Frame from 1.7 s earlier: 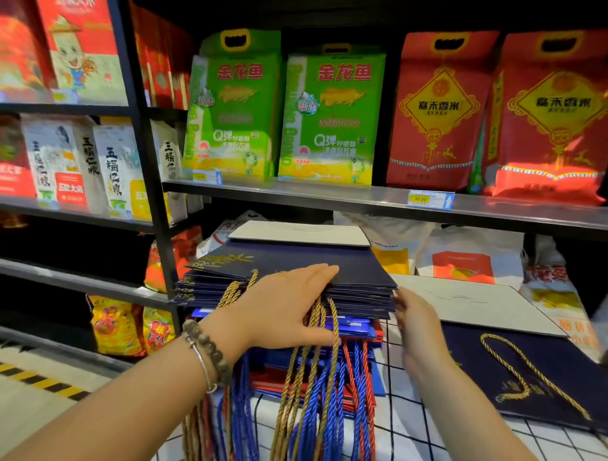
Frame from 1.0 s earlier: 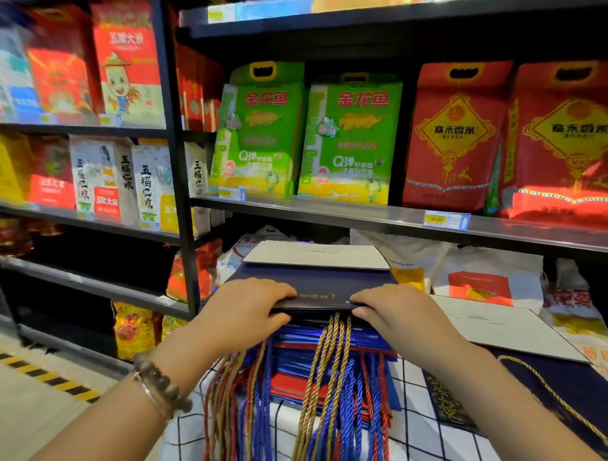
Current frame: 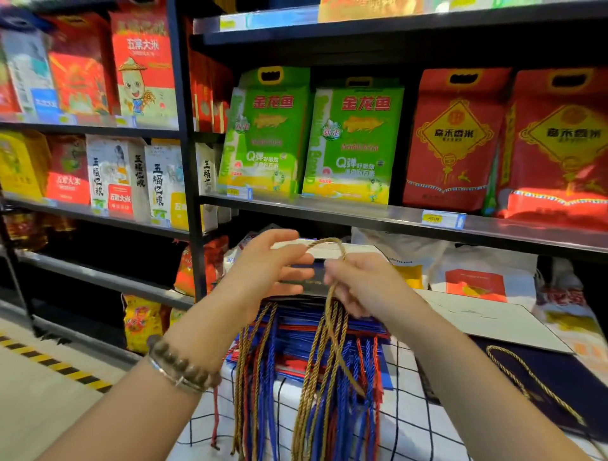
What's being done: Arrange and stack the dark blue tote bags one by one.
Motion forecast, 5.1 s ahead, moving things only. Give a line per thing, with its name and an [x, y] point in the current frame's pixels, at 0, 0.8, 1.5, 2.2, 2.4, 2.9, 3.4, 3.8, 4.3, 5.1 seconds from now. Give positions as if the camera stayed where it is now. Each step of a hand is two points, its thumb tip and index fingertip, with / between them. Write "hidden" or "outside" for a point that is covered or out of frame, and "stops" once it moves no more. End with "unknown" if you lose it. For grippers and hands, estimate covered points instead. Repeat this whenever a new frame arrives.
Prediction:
dark blue tote bag with gold rope handles: [318, 271] [329, 274] [313, 264] [312, 260] [313, 258] [314, 262] [317, 264] [324, 268] [327, 268] [343, 228]
left hand: [304, 245]/[305, 236] [346, 236]/[351, 246] [341, 296]/[337, 282] [335, 263]/[329, 274] [347, 276]/[329, 286] [347, 279]/[340, 274] [342, 286]/[334, 300] [345, 272]/[319, 290] [313, 262]/[299, 270] [338, 219]/[337, 208]
right hand: [324, 258]/[325, 284] [342, 268]/[351, 277] [348, 281]/[356, 269] [351, 288]/[334, 275] [350, 281]/[333, 263] [346, 281]/[364, 280] [348, 275]/[361, 281] [349, 284]/[350, 283] [351, 287]/[350, 287] [383, 236]/[409, 185]

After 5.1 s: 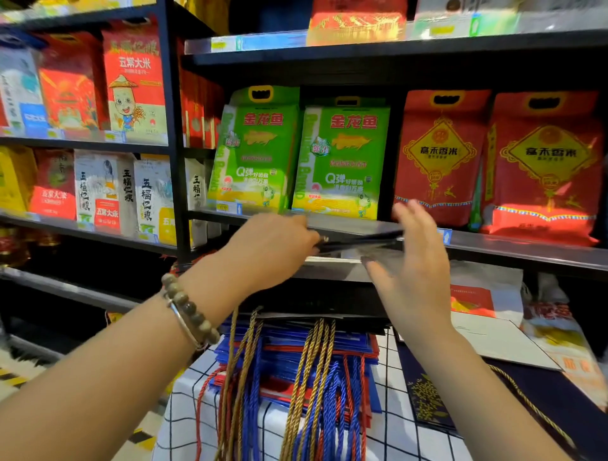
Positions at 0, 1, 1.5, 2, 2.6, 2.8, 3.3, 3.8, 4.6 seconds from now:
dark blue tote bag with gold rope handles: [328, 247] [310, 278] [303, 284] [318, 293] [321, 289] [318, 285] [317, 278] [315, 279] [329, 284]
left hand: [323, 239]/[322, 227] [324, 301]/[334, 305] [312, 301]/[303, 304] [309, 282]/[301, 307] [329, 256]/[329, 278] [332, 317]/[328, 309] [323, 294]/[318, 293] [311, 349]/[311, 331] [322, 299]/[304, 305]
right hand: [368, 255]/[392, 205] [375, 309]/[399, 308] [360, 267]/[361, 280] [332, 225]/[310, 243] [339, 297]/[345, 286] [336, 300]/[340, 287] [329, 299]/[316, 293] [332, 295]/[309, 279] [323, 308]/[326, 309]

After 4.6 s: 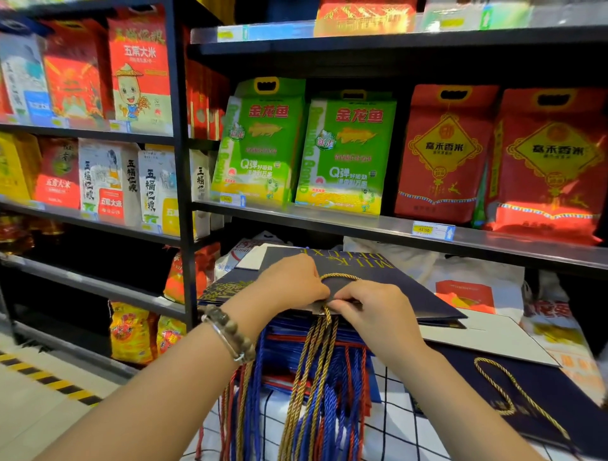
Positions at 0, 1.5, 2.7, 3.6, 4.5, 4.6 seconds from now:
dark blue tote bag with gold rope handles: [333, 276] [348, 266] [474, 358] [465, 363] stops
left hand: [325, 290]/[307, 296] [292, 248]/[303, 237] [435, 361]/[418, 341] [446, 350]/[438, 326] [487, 359]/[499, 349] [482, 346]/[494, 333]
right hand: [327, 299]/[330, 300] [417, 287]/[424, 299] [538, 378]/[558, 385] [506, 355]/[525, 338] [472, 340]/[483, 321] [457, 312]/[459, 294]

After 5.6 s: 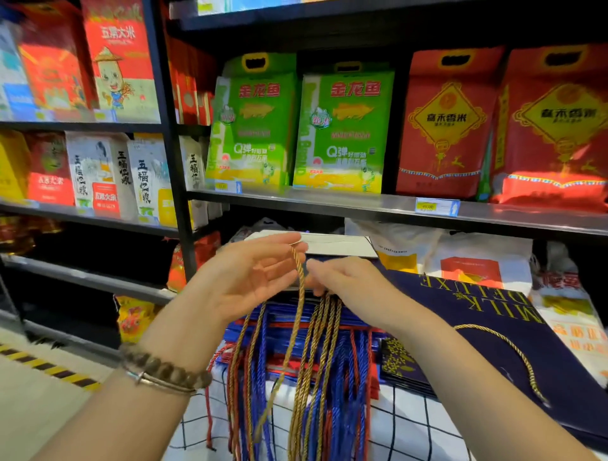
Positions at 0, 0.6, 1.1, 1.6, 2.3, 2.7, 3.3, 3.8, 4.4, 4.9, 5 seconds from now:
dark blue tote bag with gold rope handles: [309, 263] [309, 264] [305, 261] [298, 263] [294, 261] [296, 259] [300, 263] [308, 263] [307, 162] [312, 256] [318, 261]
left hand: [295, 253]/[305, 237] [323, 243]/[327, 269] [332, 254]/[330, 259] [323, 286]/[320, 285] [328, 268]/[319, 269] [332, 272]/[320, 292] [324, 251]/[311, 271] [326, 275]/[311, 262] [256, 144]/[269, 175] [342, 293]/[350, 303] [309, 263]/[314, 278]
right hand: [296, 261]/[304, 296] [332, 191]/[319, 224] [340, 265]/[343, 269] [331, 282]/[330, 275] [339, 266]/[322, 259] [335, 266]/[343, 271] [341, 280]/[342, 285] [358, 263]/[354, 268] [274, 259]/[300, 200] [370, 281]/[391, 283] [377, 261]/[406, 274]

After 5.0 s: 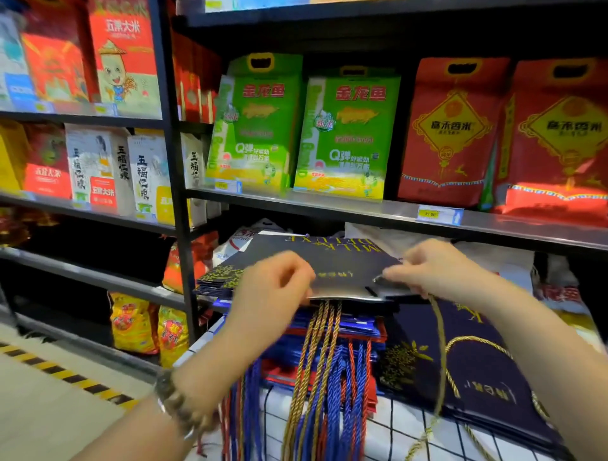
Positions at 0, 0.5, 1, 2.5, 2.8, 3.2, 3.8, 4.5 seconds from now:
dark blue tote bag with gold rope handles: [318, 266] [302, 257] [312, 269] [322, 260] [322, 261] [319, 261] [323, 264] [325, 261]
left hand: [310, 270]/[314, 285] [300, 267]/[284, 269] [314, 271]/[295, 288] [297, 273]/[290, 268] [305, 273]/[295, 276] [308, 282]/[304, 282] [293, 266]/[281, 274] [275, 249]/[255, 245]
right hand: [379, 270]/[410, 284] [357, 203]/[353, 207] [305, 202]/[293, 203] [317, 281]/[291, 267] [321, 272]/[300, 262] [315, 280]/[319, 283] [317, 290]/[312, 287] [388, 265]/[420, 280]

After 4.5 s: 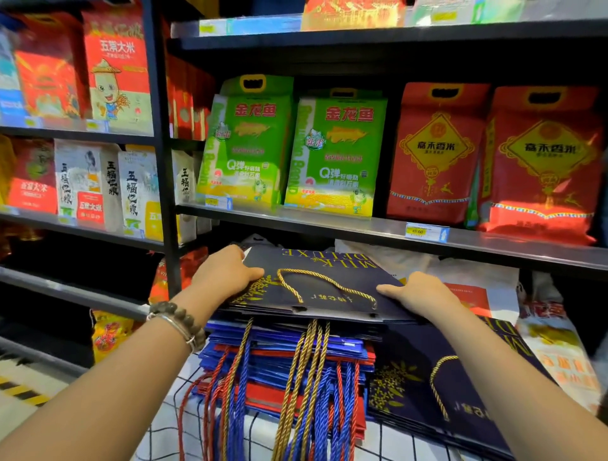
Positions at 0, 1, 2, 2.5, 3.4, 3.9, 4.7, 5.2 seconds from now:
dark blue tote bag with gold rope handles: [313, 280] [475, 369] [468, 368] [463, 365] [449, 361] stops
dark blue tote bag with gold rope handles: [309, 323] [309, 323] [309, 323] [309, 323] [291, 300] [256, 307] [265, 307] [256, 313]
left hand: [264, 267]/[244, 264] [420, 357]/[393, 347] [462, 395]/[434, 359] [464, 398]/[437, 365] [285, 306]/[287, 311] [303, 319]/[275, 332] [240, 259]/[262, 278] [256, 245]/[274, 270]
right hand: [377, 283]/[408, 299] [532, 385]/[582, 409] [455, 379]/[477, 357] [451, 378]/[476, 357] [302, 320]/[292, 309] [273, 277]/[283, 285] [214, 327]/[244, 330] [240, 279]/[245, 304]

